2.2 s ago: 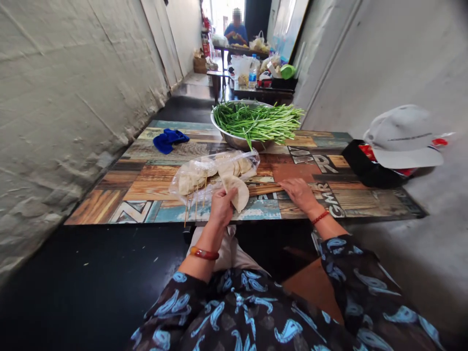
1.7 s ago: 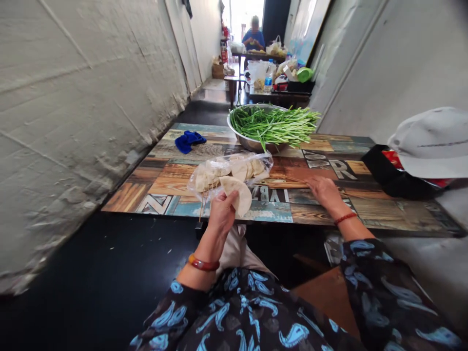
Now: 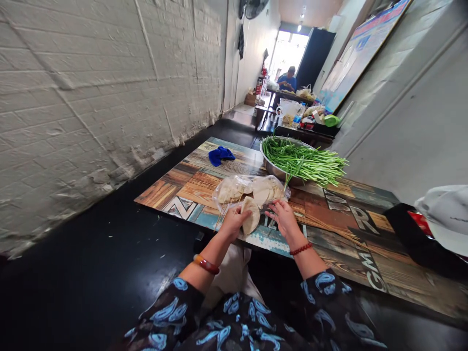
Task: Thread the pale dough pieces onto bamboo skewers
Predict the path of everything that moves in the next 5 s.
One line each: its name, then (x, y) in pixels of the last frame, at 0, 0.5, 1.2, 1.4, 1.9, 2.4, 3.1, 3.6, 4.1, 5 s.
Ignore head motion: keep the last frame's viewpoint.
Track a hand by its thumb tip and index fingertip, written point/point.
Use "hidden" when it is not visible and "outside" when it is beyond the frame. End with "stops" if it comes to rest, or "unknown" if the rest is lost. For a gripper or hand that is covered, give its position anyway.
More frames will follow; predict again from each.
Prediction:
half-round pale dough piece: (251, 214) (238, 203) (261, 182) (264, 176) (262, 177) (271, 180) (260, 171) (259, 170) (260, 170) (265, 173)
bamboo skewer: (272, 210) (258, 197) (287, 181) (284, 184) (277, 198) (281, 198) (277, 200) (278, 208) (278, 210) (282, 216)
left hand: (255, 211)/(254, 210) (242, 198)/(241, 198) (269, 185)/(265, 180) (268, 179)/(263, 171) (266, 178)/(258, 171) (273, 183)/(270, 174) (263, 174)/(258, 170) (261, 172)/(257, 169) (263, 173)/(259, 169) (267, 176)/(263, 173)
right hand: (274, 200)/(276, 203) (257, 188)/(259, 192) (288, 189)/(282, 182) (283, 188)/(278, 185) (274, 195)/(271, 197) (276, 191)/(273, 191) (274, 198)/(269, 194) (274, 202)/(267, 198) stops

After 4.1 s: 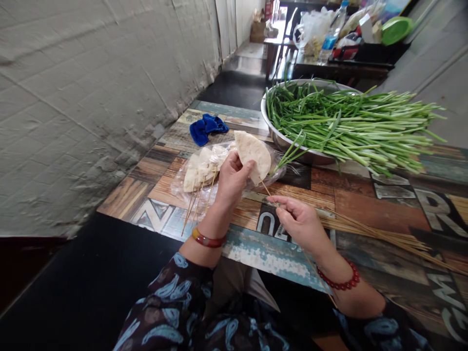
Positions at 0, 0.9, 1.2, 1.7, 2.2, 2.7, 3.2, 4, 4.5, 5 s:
half-round pale dough piece: (254, 155) (262, 160) (260, 162) (255, 162) (255, 166) (261, 167) (260, 168) (265, 173) (269, 173) (272, 174)
bamboo skewer: (286, 221) (292, 231) (290, 232) (289, 227) (288, 226) (290, 226) (290, 226) (291, 229) (292, 223) (294, 219)
left hand: (258, 161)/(252, 153) (265, 165)/(259, 158) (263, 165)/(259, 160) (261, 166)/(258, 163) (261, 167)/(258, 169) (265, 169)/(263, 169) (266, 171)/(263, 165) (262, 167)/(259, 164) (264, 170)/(260, 166) (268, 169)/(264, 165)
right hand: (277, 211)/(266, 201) (276, 204)/(267, 195) (277, 203)/(268, 192) (277, 201)/(266, 192) (276, 201)/(267, 192) (275, 199)/(269, 196) (275, 199)/(271, 202) (275, 197)/(271, 201) (275, 195)/(272, 201) (278, 193)/(277, 200)

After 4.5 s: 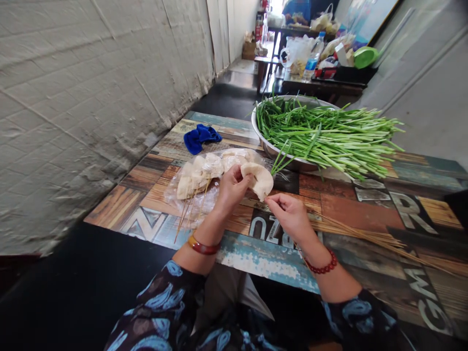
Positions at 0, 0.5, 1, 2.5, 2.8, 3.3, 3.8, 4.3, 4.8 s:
half-round pale dough piece: (260, 179) (263, 181) (258, 181) (256, 184) (257, 182) (244, 176) (243, 175) (243, 177) (249, 179)
bamboo skewer: (282, 226) (284, 222) (278, 219) (271, 219) (272, 219) (263, 213) stops
left hand: (255, 176)/(252, 173) (258, 176)/(255, 173) (250, 169)/(251, 174) (251, 172)/(254, 177) (256, 174)/(255, 177) (236, 162)/(241, 165) (233, 163)/(239, 164) (232, 165)/(236, 168) (238, 165)/(245, 168)
right hand: (266, 200)/(264, 206) (268, 198)/(268, 205) (268, 202)/(268, 209) (262, 202)/(263, 208) (259, 204)/(261, 208) (259, 212)/(258, 216) (258, 208)/(258, 212) (258, 209)/(258, 214) (255, 206)/(255, 210)

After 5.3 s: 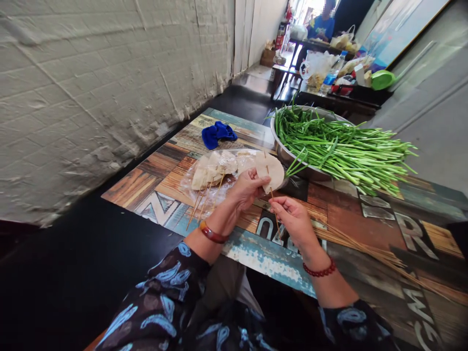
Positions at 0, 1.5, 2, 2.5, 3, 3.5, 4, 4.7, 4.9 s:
half-round pale dough piece: (269, 172) (261, 167) (259, 167) (268, 161) (272, 165) (267, 170) (250, 183) (222, 182) (221, 179)
bamboo skewer: (273, 202) (268, 199) (266, 201) (275, 196) (281, 204) (278, 206) (266, 220) (238, 221) (234, 218)
clear plastic bag holding dough pieces: (224, 175) (224, 175) (224, 175) (224, 175) (224, 175) (235, 176) (230, 183) (225, 186) (225, 184)
left hand: (276, 179)/(272, 171) (262, 167)/(266, 168) (266, 170)/(265, 166) (262, 164)/(260, 164) (213, 161)/(211, 150) (219, 164)/(220, 156) (201, 165)/(204, 158) (205, 197)/(203, 190) (210, 200)/(209, 186)
right hand: (271, 203)/(269, 204) (266, 213)/(265, 215) (265, 210)/(264, 215) (275, 203)/(271, 207) (279, 206)/(274, 208) (278, 215)/(273, 215) (267, 230)/(264, 231) (232, 230)/(237, 229) (229, 226)/(235, 226)

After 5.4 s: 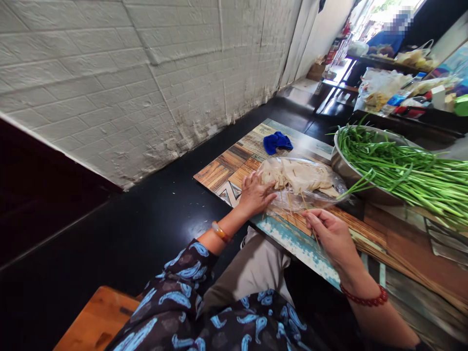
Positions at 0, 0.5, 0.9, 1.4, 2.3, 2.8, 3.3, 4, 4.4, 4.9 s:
half-round pale dough piece: (299, 176) (300, 177) (299, 177) (301, 178) (305, 179) (308, 177) (320, 172) (289, 192) (338, 201) (319, 187)
bamboo skewer: (306, 209) (308, 211) (306, 212) (310, 215) (315, 214) (321, 213) (336, 221) (298, 242) (347, 245) (329, 227)
left hand: (276, 196)/(276, 183) (259, 179)/(261, 173) (258, 180)/(262, 173) (257, 179)/(261, 172) (264, 165)/(269, 160) (264, 166)/(269, 162) (285, 176)/(292, 173) (280, 196)/(282, 189) (266, 168)/(267, 163) (283, 160)/(285, 161)
right hand: (305, 214)/(302, 217) (308, 216)/(305, 221) (306, 217)/(303, 222) (309, 219)/(305, 222) (314, 219)/(310, 223) (323, 219)/(315, 221) (340, 231)/(332, 232) (298, 248)/(293, 250) (346, 253)/(333, 249) (331, 231)/(323, 239)

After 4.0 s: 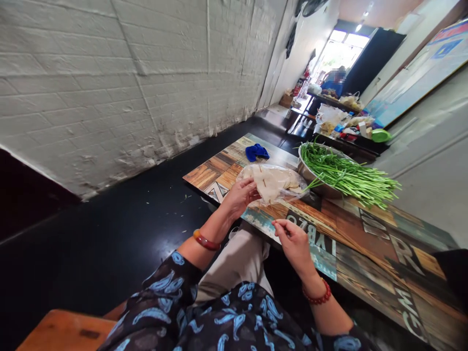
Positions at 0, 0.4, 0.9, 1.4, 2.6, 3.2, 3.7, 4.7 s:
half-round pale dough piece: (268, 184) (301, 191) (288, 182) (273, 173) (262, 172) (263, 174) hidden hidden
bamboo skewer: (275, 219) (307, 220) (296, 210) (278, 189) (262, 190) (264, 195) hidden hidden
left hand: (261, 183)/(263, 182) (249, 169)/(250, 166) (262, 165)/(263, 166) (269, 154)/(267, 159) (268, 157)/(266, 162) (260, 162)/(260, 163) (272, 190)/(272, 193) (297, 192)/(295, 186)
right hand: (275, 224)/(272, 228) (306, 225)/(300, 227) (297, 213)/(293, 220) (278, 189)/(274, 194) (255, 196)/(253, 185) (274, 198)/(268, 192) (294, 184)/(289, 175) (319, 204)/(310, 202)

